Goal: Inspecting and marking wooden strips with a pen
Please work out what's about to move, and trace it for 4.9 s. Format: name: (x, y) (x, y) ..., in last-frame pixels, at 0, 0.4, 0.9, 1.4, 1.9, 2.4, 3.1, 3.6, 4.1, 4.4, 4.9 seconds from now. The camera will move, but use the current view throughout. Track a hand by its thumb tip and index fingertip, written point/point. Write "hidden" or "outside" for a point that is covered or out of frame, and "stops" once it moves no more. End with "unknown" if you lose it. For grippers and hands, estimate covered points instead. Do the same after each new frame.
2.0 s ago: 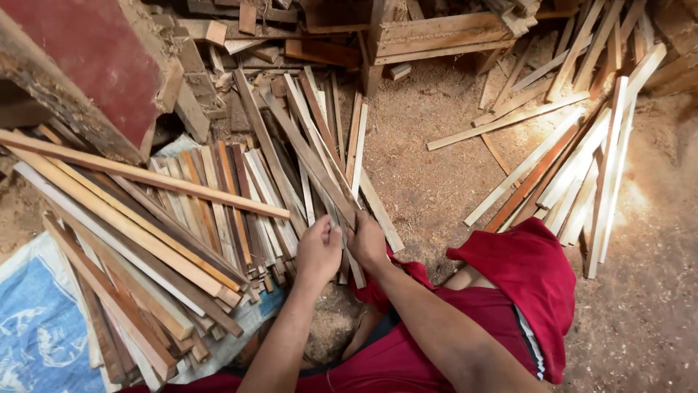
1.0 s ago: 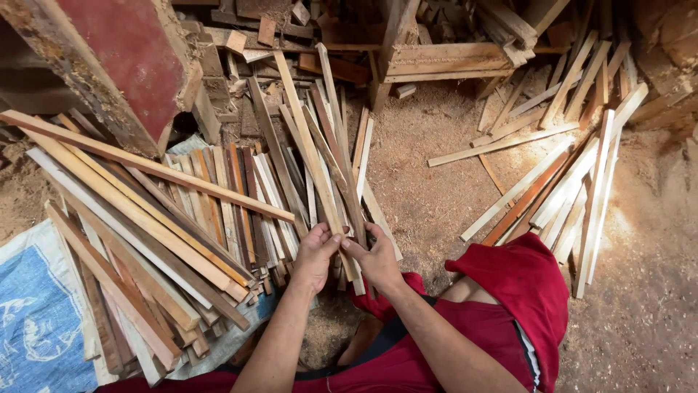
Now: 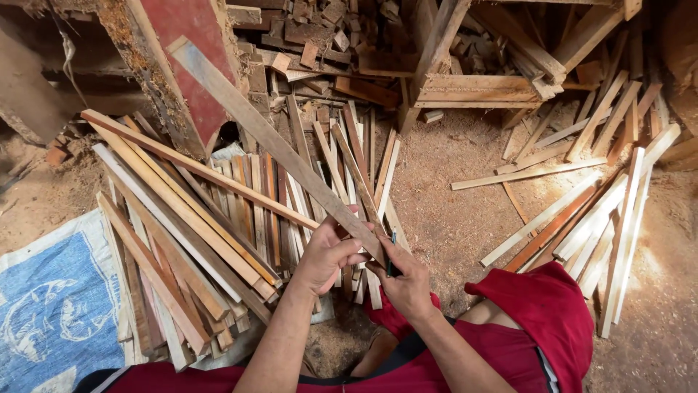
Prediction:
gray-brown wooden strip with a dark-stained end: (280, 151) (265, 164) (326, 126) (267, 144) (255, 178) (228, 181) (260, 168) (249, 166) (254, 178) (245, 189) (246, 149)
dark green pen: (392, 253) (393, 251) (402, 247) (398, 252) (398, 246) (432, 223) (436, 231) (400, 247) (408, 242) (408, 253) (385, 235)
pale cream wooden strip: (280, 153) (278, 157) (283, 159) (274, 183) (257, 177) (237, 170) (277, 157) (267, 154) (274, 165) (263, 177) (267, 136)
left hand: (361, 244)/(356, 207) (364, 236)/(354, 215) (346, 234)/(338, 212) (366, 254)/(362, 218) (361, 237)/(353, 215) (320, 216)/(311, 193) (362, 231)/(348, 204) (362, 245)/(351, 215) (365, 247)/(353, 214) (351, 242)/(333, 210) (386, 265)/(374, 253)
right hand: (366, 267)/(379, 238) (372, 266)/(381, 242) (375, 259)/(391, 230) (375, 263)/(386, 241) (384, 261)/(383, 243) (415, 240)/(419, 218) (432, 224)/(428, 212) (384, 244)/(373, 237) (394, 235)/(379, 227) (394, 253)/(382, 247) (372, 229)/(357, 221)

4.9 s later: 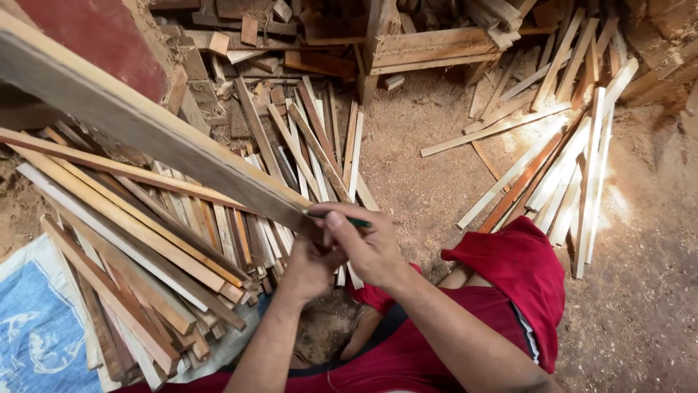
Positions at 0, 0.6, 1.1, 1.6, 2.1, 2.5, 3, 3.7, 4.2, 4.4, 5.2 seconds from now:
gray-brown wooden strip with a dark-stained end: (180, 147) (178, 170) (229, 190) (289, 195) (296, 193) (296, 193) (311, 210) (314, 218) (269, 202) (227, 199) (207, 229)
dark green pen: (344, 218) (362, 235) (378, 209) (324, 201) (328, 209) (327, 209) (335, 185) (349, 191) (350, 217) (361, 241) (338, 247)
pale cream wooden strip: (185, 131) (183, 158) (231, 176) (280, 175) (290, 175) (290, 175) (306, 188) (285, 156) (270, 186) (233, 186) (224, 185)
left hand: (353, 248)/(340, 237) (341, 240)/(324, 214) (315, 229)/(303, 201) (351, 252)/(345, 245) (350, 250)/(346, 240) (356, 252)/(353, 238) (365, 269)/(361, 256) (373, 269)/(364, 248) (346, 258)/(342, 250) (330, 247)/(319, 221) (217, 216)/(211, 207)
right hand: (329, 215)/(313, 208) (340, 252)/(348, 212) (379, 210)/(368, 196) (279, 232)/(297, 185) (296, 225)/(307, 196) (292, 226)/(305, 196) (338, 183)/(305, 164) (320, 181)/(293, 171) (323, 198)/(300, 209) (364, 231)/(348, 244) (318, 252)/(317, 237)

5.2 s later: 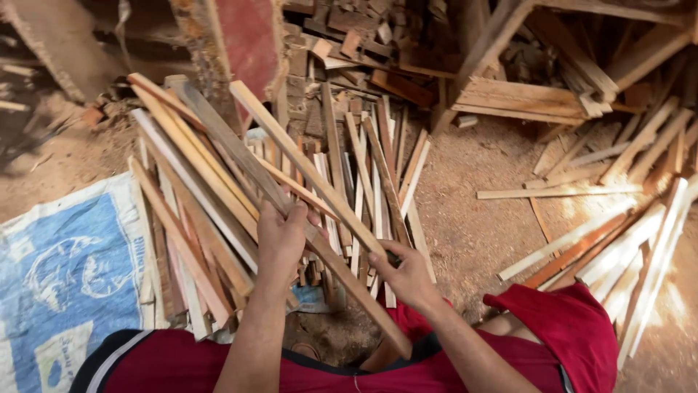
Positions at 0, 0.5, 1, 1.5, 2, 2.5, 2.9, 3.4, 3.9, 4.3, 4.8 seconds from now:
gray-brown wooden strip with a dark-stained end: (286, 210) (232, 204) (306, 162) (385, 190) (418, 154) (403, 137) (394, 134) (316, 161) (313, 163) (311, 161) (282, 174)
dark green pen: (393, 259) (297, 202) (367, 222) (417, 236) (424, 245) (434, 257) (432, 254) (418, 265) (421, 265) (419, 267) (459, 242)
pale cream wooden strip: (311, 175) (200, 132) (227, 146) stops
yellowish wooden strip with dark blotches: (388, 191) (388, 191) (388, 191) (388, 191) (377, 189) (361, 164) (337, 168) (323, 153) (320, 153) (317, 153) (284, 162)
left hand: (299, 200)/(293, 191) (237, 196)/(232, 184) (339, 183)/(336, 188) (396, 252)/(388, 238) (387, 212)/(369, 200) (382, 234)/(376, 200) (394, 243)/(386, 214) (405, 263)/(407, 237) (400, 252)/(398, 230) (399, 252)/(399, 228) (374, 227)/(362, 200)
right hand: (373, 258)/(374, 244) (273, 203)/(284, 188) (354, 281)/(360, 256) (398, 252)/(409, 239) (401, 264)/(410, 243) (416, 255)/(429, 235) (410, 264)/(421, 237) (401, 278)/(410, 249) (403, 277)/(411, 248) (402, 277)/(412, 250) (481, 235)/(454, 223)

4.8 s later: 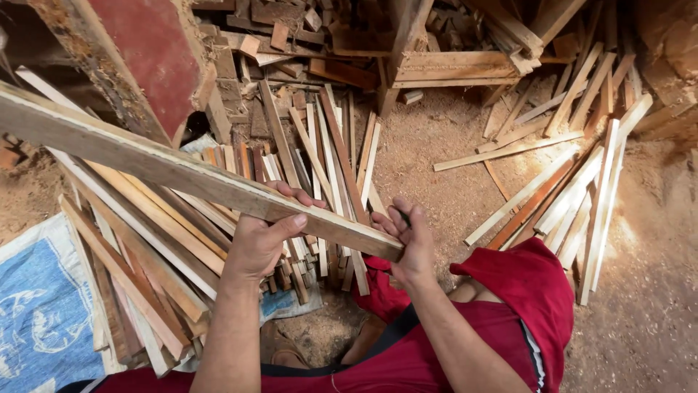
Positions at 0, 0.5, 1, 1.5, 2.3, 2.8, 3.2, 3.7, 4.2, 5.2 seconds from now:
gray-brown wooden strip with a dark-stained end: (202, 183) (208, 163) (199, 164) (198, 171) (204, 158) (207, 158) (257, 158) (237, 161) (196, 177) (327, 214)
dark green pen: (405, 218) (397, 229) (388, 241) (383, 241) (389, 236) (377, 239) (355, 211) (363, 223) (373, 240) (371, 184)
yellowish wooden strip with dark blotches: (207, 169) (213, 150) (204, 150) (203, 157) (209, 142) (219, 144) (265, 144) (248, 148) (205, 162) (336, 202)
left hand: (308, 221)/(291, 195) (329, 221)/(311, 193) (317, 223)/(299, 192) (312, 227)/(292, 198) (341, 242)/(328, 214) (310, 225)/(300, 192) (353, 254)/(350, 242) (348, 250)/(342, 224) (313, 232)/(300, 205) (370, 274)/(362, 260)
right hand: (423, 207)/(398, 200) (411, 206)/(396, 199) (376, 227)/(366, 243) (372, 228)/(362, 243) (369, 234)/(365, 220) (356, 247)/(361, 220) (338, 203)/(324, 198) (348, 217)/(333, 219) (363, 235)/(356, 239) (353, 181)/(335, 172)

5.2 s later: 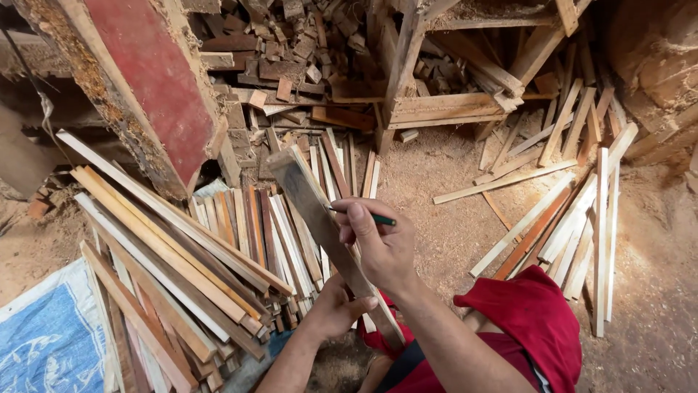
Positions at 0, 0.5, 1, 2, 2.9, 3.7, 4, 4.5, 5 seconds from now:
gray-brown wooden strip with a dark-stained end: (333, 246) (327, 244) (341, 249) (285, 226) (155, 287) (284, 176) (347, 212) (353, 199) (336, 170)
dark green pen: (369, 216) (365, 224) (368, 196) (376, 268) hidden hidden hidden hidden hidden
yellowish wooden strip with dark blotches: (340, 235) (331, 227) (349, 242) (294, 217) (177, 255) (174, 261) stops
pale grayish wooden strip: (339, 216) (339, 216) (339, 216) (339, 216) (339, 216) (339, 216) (340, 218) (342, 220) (316, 214)
left hand: (375, 303)/(368, 289) (377, 302)/(370, 287) (384, 309)/(380, 293) (339, 268)/(329, 227) (160, 271)/(159, 268) (297, 223)/(286, 213) (354, 258)/(344, 248) (343, 267)/(339, 262) (335, 243)/(332, 235)
right hand: (352, 214)/(336, 207) (347, 223)/(331, 224) (351, 192)/(330, 186) (380, 256)/(369, 253) (210, 297)/(205, 280) (325, 285)/(339, 266) (359, 278)/(371, 265) (357, 276)/(367, 261) (360, 299)/(367, 272)

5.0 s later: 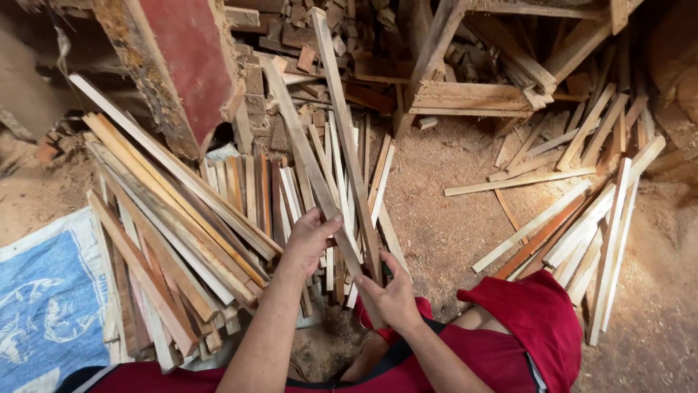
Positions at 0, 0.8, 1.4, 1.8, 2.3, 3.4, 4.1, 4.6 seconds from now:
gray-brown wooden strip with a dark-stained end: (349, 147) (248, 180) (223, 182) (244, 195) (236, 186) (224, 190) (219, 184) (223, 176)
dark green pen: hidden (378, 253) (405, 246) (404, 227) (388, 250) (391, 254) (378, 254) (387, 259)
pale grayish wooden strip: (323, 191) (258, 173) (229, 172) (245, 185) (236, 175) (225, 177) (221, 170) (230, 162)
left hand: (339, 222)/(337, 214) (347, 254)/(342, 231) (322, 236)/(310, 210) (313, 224)/(300, 198) (339, 231)/(323, 210) (341, 248)/(322, 221) (361, 259)/(342, 233) (319, 243)/(310, 208)
right hand: (359, 281)/(369, 255) (362, 278)/(364, 251) (378, 259)/(388, 234) (439, 221)/(398, 211) (358, 284)/(369, 244) (377, 253)/(366, 254) (361, 265)/(363, 235) (369, 264)/(371, 241)

